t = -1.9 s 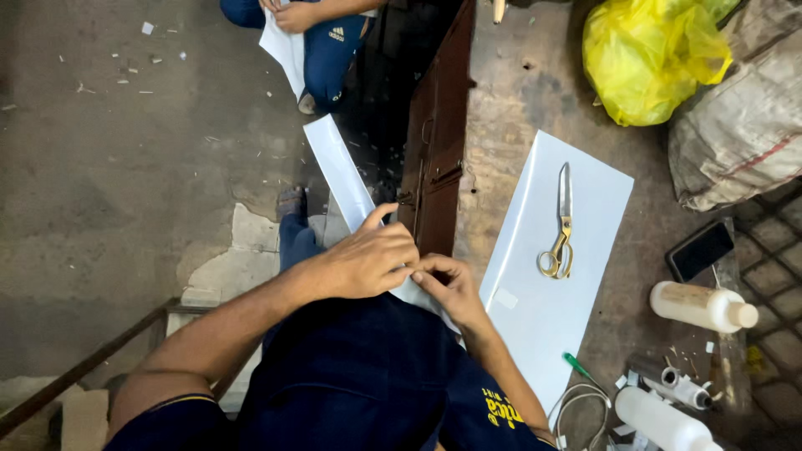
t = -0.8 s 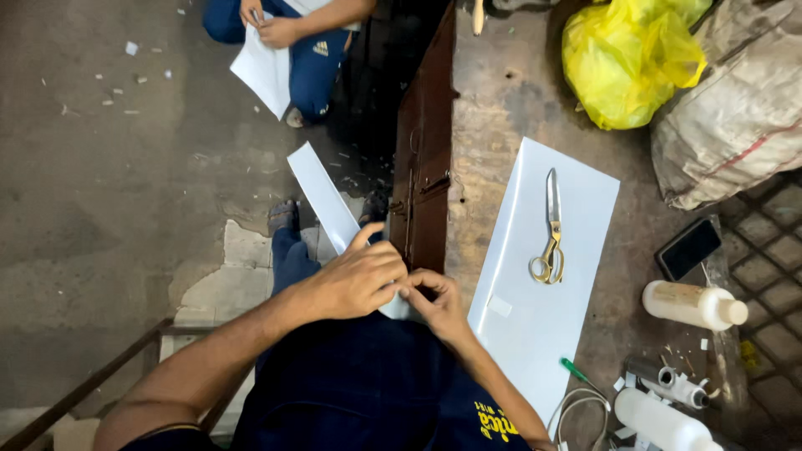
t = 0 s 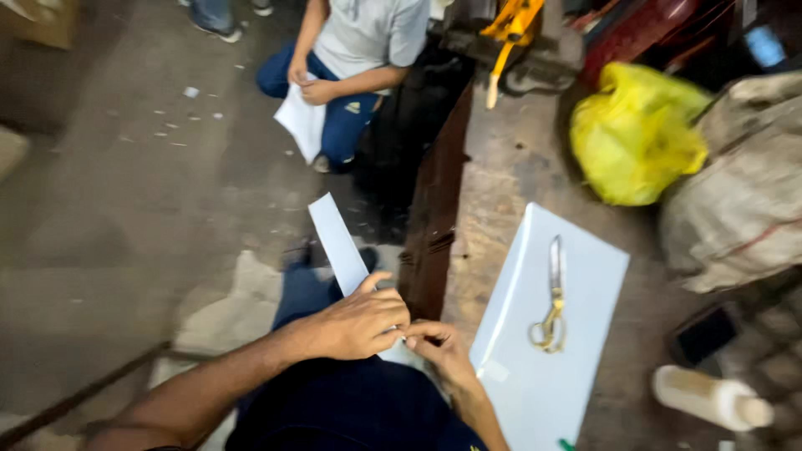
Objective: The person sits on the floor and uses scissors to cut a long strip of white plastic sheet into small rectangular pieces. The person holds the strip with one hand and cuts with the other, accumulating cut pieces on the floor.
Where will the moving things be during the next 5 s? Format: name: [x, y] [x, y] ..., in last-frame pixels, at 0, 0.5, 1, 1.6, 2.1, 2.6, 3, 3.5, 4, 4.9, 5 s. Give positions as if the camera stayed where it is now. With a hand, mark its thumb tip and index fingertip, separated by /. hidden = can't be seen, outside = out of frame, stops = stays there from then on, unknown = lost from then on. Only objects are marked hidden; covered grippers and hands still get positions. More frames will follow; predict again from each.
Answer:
long white plastic strip: [353, 279] [353, 279] [351, 267] [337, 268] [358, 268] [349, 273] [347, 269] [350, 269] [350, 264] [348, 271] [348, 272]
right hand: [408, 341]/[403, 336] [400, 330]/[398, 332] [412, 322]/[410, 324] [403, 329]/[401, 328] stops

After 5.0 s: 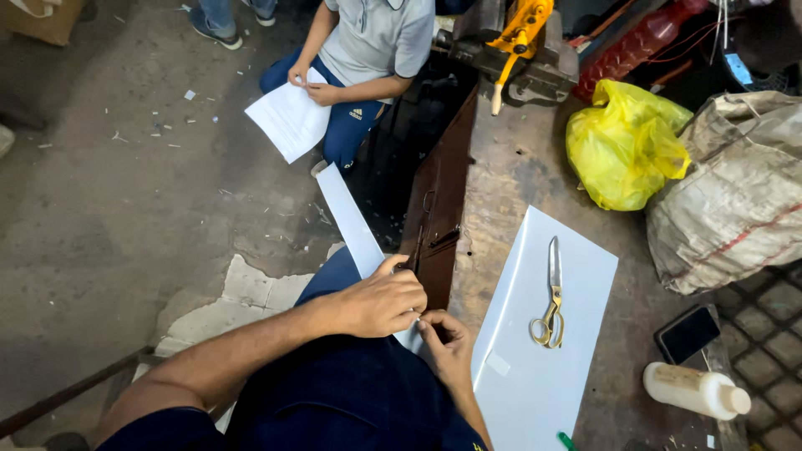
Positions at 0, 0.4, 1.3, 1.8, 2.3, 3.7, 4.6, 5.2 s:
long white plastic strip: [368, 259] [374, 252] [384, 254] [387, 255] [382, 262] stops
right hand: [420, 323]/[419, 324] [424, 328]/[420, 320] [429, 332]/[424, 326] [424, 325]/[423, 323] [423, 328]/[421, 326] [424, 329]/[421, 327] [426, 340]/[421, 332] [421, 337]/[417, 332]

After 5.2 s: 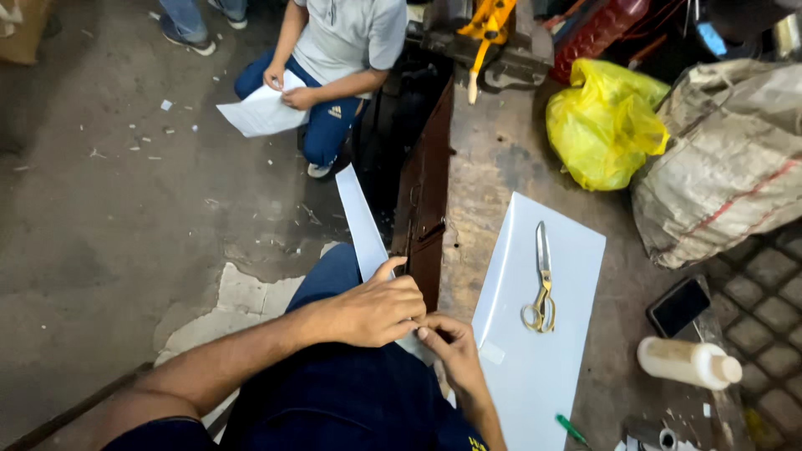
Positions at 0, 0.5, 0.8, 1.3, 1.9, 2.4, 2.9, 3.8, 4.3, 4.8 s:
long white plastic strip: [372, 261] [368, 257] [380, 249] [371, 259] [345, 263] [309, 284] [387, 282] [392, 281] [386, 279] [385, 279]
left hand: [415, 326]/[414, 322] [414, 324]/[411, 321] [411, 324]/[408, 323] [410, 322]/[409, 318] [392, 312]/[392, 309] [340, 304]/[340, 300] [426, 329]/[422, 327] [417, 321]/[417, 318] stops
right hand: [418, 332]/[414, 327] [417, 326]/[415, 322] [417, 334]/[411, 328] [413, 329]/[409, 324] [399, 315]/[396, 311] [501, 212]/[539, 182] [430, 339]/[427, 337] [460, 318]/[465, 306] [447, 301]/[445, 291] [421, 331]/[416, 327]

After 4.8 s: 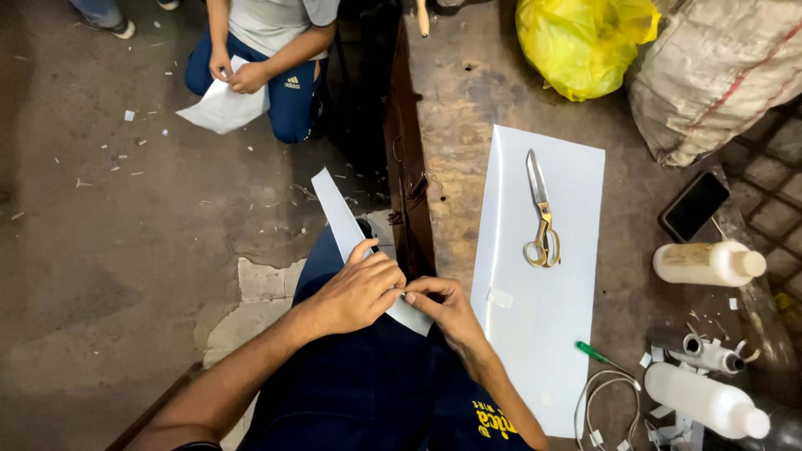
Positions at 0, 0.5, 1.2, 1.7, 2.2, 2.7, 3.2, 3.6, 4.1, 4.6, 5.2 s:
long white plastic strip: [357, 254] [346, 252] [347, 259] [355, 259] [359, 263] [349, 260] [339, 244] [348, 244] [338, 249] [349, 239] [358, 244]

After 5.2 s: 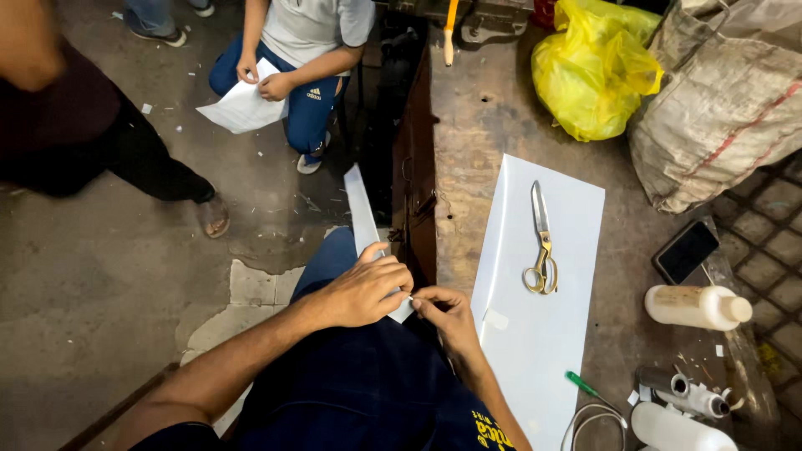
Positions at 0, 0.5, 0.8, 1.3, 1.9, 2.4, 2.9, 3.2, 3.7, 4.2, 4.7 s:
long white plastic strip: [368, 247] [357, 247] [354, 242] [363, 247] [363, 245] [364, 278] [322, 276] [367, 266] [393, 268] [389, 262] [400, 282]
left hand: [404, 296]/[400, 295] [404, 302]/[402, 297] [405, 296]/[404, 292] [405, 294]/[403, 289] [408, 286]/[408, 281] [363, 272]/[376, 276] [172, 241]/[169, 224] [381, 272]/[384, 263] [384, 269]/[381, 265] [322, 248]/[326, 235] [327, 256]/[323, 244]
right hand: [414, 302]/[411, 302] [417, 306]/[412, 303] [417, 300]/[413, 301] [419, 294]/[416, 296] [424, 284]/[424, 287] [389, 261]/[386, 224] [435, 290]/[436, 287] [402, 262]/[398, 258] [410, 268]/[401, 258] [425, 276]/[421, 275] [434, 289]/[428, 281]

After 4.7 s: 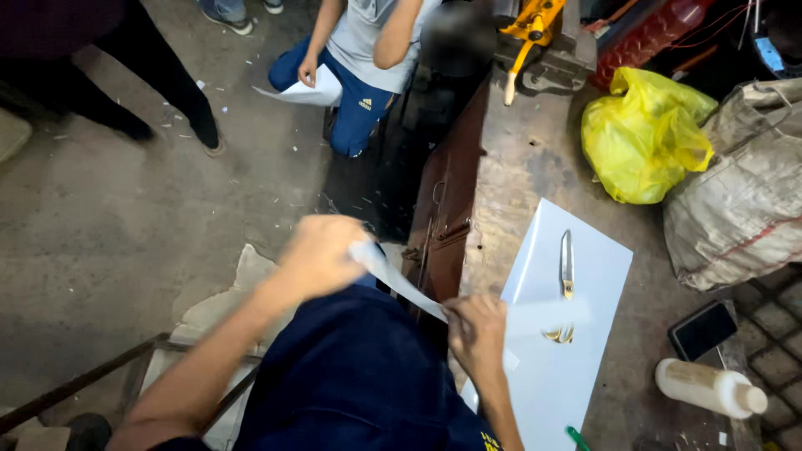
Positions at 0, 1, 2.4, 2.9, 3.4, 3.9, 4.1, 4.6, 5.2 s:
long white plastic strip: [424, 302] [394, 288] [369, 223] [358, 258] [408, 276] [400, 278] [416, 299] [391, 293] [389, 291]
left hand: [358, 263]/[356, 250] [391, 293]/[385, 291] [434, 304]/[449, 291] [429, 301]/[432, 296] [364, 232]/[366, 227] [306, 188]/[306, 185] [275, 178]/[278, 173] [425, 306]/[415, 306] [409, 305]/[405, 304]
right hand: [455, 315]/[451, 306] [519, 304]/[523, 301] [452, 303]/[450, 285] [455, 318]/[450, 307] [460, 334]/[471, 345] [468, 345]/[473, 352] [482, 347]/[486, 358] [460, 327]/[463, 317] [475, 320]/[480, 312]

